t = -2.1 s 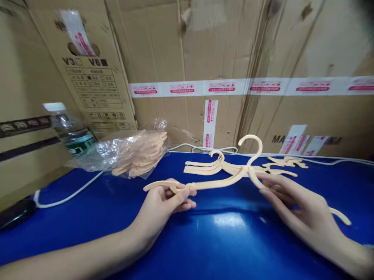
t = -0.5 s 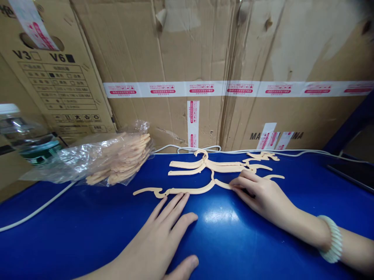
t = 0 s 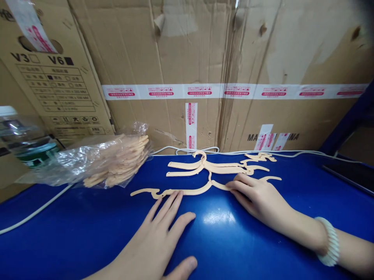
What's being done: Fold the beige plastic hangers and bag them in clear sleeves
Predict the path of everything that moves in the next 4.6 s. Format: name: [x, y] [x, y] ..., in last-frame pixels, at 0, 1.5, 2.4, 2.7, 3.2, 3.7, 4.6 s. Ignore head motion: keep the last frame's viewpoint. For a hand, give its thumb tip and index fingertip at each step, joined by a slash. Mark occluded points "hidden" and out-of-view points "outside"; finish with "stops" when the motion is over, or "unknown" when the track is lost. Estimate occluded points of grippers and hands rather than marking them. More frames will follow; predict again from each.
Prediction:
beige hanger end piece: hidden hidden hidden [258, 158] [261, 157] [211, 220] [168, 207]
left hand: [191, 262]/[196, 217] [189, 257]/[193, 214] [187, 255]/[197, 222] [186, 258]/[197, 225] [183, 260]/[197, 227] [196, 248]/[201, 216] [174, 190]/[171, 205]
right hand: [234, 189]/[227, 190] [234, 192]/[224, 189] [265, 155]/[257, 154] [270, 157]/[264, 157] [267, 157]/[265, 158] [212, 220]/[211, 220] [242, 173]/[233, 171]

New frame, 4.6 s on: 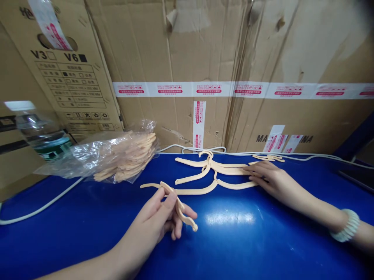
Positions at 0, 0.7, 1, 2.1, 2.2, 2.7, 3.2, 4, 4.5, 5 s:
beige plastic hanger: [210, 166] [216, 165] [227, 156] [228, 180] [224, 178] [221, 178] [220, 166] [212, 197] [216, 188] [216, 187]
beige hanger end piece: [177, 205] [159, 189] [156, 180] [155, 185] [153, 184] [151, 184] [149, 190] [150, 197] [154, 196] [154, 194]
left hand: [183, 189]/[179, 203] [183, 192]/[177, 190] [176, 182]/[171, 186] [177, 190]/[167, 194] [176, 191]/[162, 194] [177, 190]/[160, 193] [176, 189]/[159, 194] [195, 259]/[212, 243] [189, 253]/[203, 219] [192, 250]/[204, 216]
right hand: [251, 175]/[242, 171] [249, 176]/[249, 179] [256, 168]/[257, 172] [264, 176]/[262, 181] [263, 179]/[264, 184] [264, 182]/[268, 190] [264, 180]/[265, 185] [252, 204]/[256, 209] [255, 192]/[251, 192] [250, 194]/[244, 192]

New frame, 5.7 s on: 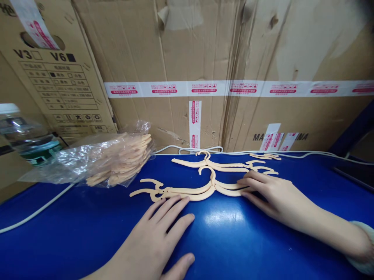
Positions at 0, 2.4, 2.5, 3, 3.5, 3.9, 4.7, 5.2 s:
beige plastic hanger: [207, 163] [207, 163] [207, 163] [207, 163] [207, 163] [207, 163] [212, 160] [230, 162]
beige hanger end piece: hidden [266, 156] [266, 157] [270, 152] [210, 216] [203, 214] [173, 203] [150, 185]
right hand: [245, 190]/[240, 189] [280, 160]/[276, 159] [280, 160]/[276, 161] [280, 151]/[282, 157] [224, 241]/[231, 234] [228, 234]/[224, 235] [246, 172]/[248, 174] [256, 172]/[255, 172]

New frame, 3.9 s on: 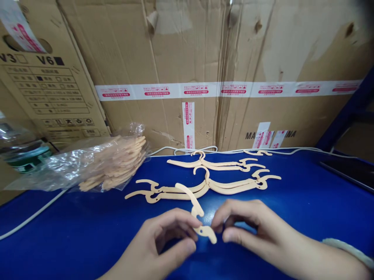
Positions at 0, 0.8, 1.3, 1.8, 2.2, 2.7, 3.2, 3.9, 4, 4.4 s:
beige plastic hanger: [202, 162] [207, 159] [224, 161] [227, 174] [227, 184] [218, 189] [223, 177] [218, 188] [212, 185] [209, 160]
beige hanger end piece: [196, 212] [168, 203] [144, 187] [142, 188] [142, 190] [140, 191] [141, 187] [137, 189] stops
left hand: [196, 241]/[200, 230] [184, 212]/[176, 213] [164, 189]/[160, 194] [164, 188]/[161, 192] [166, 195]/[157, 198] [167, 196]/[152, 198] [165, 192]/[159, 197] [163, 196]/[148, 197] [162, 193]/[147, 195] [160, 187]/[151, 188]
right hand: [220, 230]/[217, 231] [239, 170]/[241, 172] [247, 170]/[247, 170] [248, 172]/[247, 171] [249, 173]/[248, 173] [247, 181]/[244, 183] [250, 170]/[249, 171] [249, 179]/[245, 179] [249, 181]/[245, 181] [243, 177]/[243, 177]

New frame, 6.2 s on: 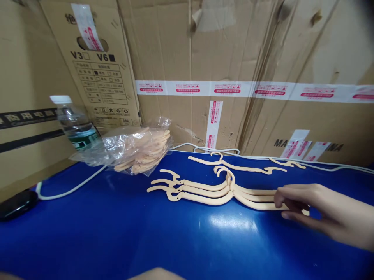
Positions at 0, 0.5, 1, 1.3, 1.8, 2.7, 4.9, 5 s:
beige hanger end piece: [169, 193] [171, 192] [173, 192] [175, 188] [179, 182] [178, 188] stops
beige hanger end piece: hidden hidden hidden hidden hidden hidden [256, 183] [241, 201]

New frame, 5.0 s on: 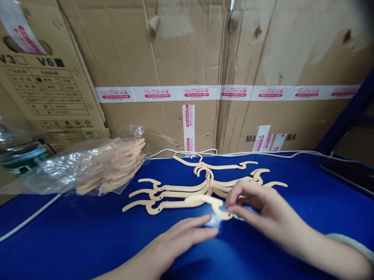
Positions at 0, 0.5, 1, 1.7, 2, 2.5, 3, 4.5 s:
beige plastic hanger: [200, 163] [200, 163] [203, 163] [210, 163] [219, 158] [219, 167] [226, 172] [219, 190]
beige hanger end piece: [214, 205] [173, 211] [172, 203] [160, 199] [143, 200] [139, 188] [143, 187] [134, 193]
left hand: [207, 273]/[217, 233] [183, 221]/[175, 222] [186, 216]/[173, 209] [180, 207]/[171, 200] [168, 199]/[166, 193] [165, 189]/[159, 190] [163, 192]/[160, 199] [164, 194]/[150, 200]
right hand: [227, 206]/[232, 209] [237, 173]/[229, 164] [236, 173]/[235, 176] [247, 171]/[249, 172] [255, 165]/[252, 163] [250, 173]/[249, 175] [252, 174]/[250, 174] [255, 177]/[250, 179]

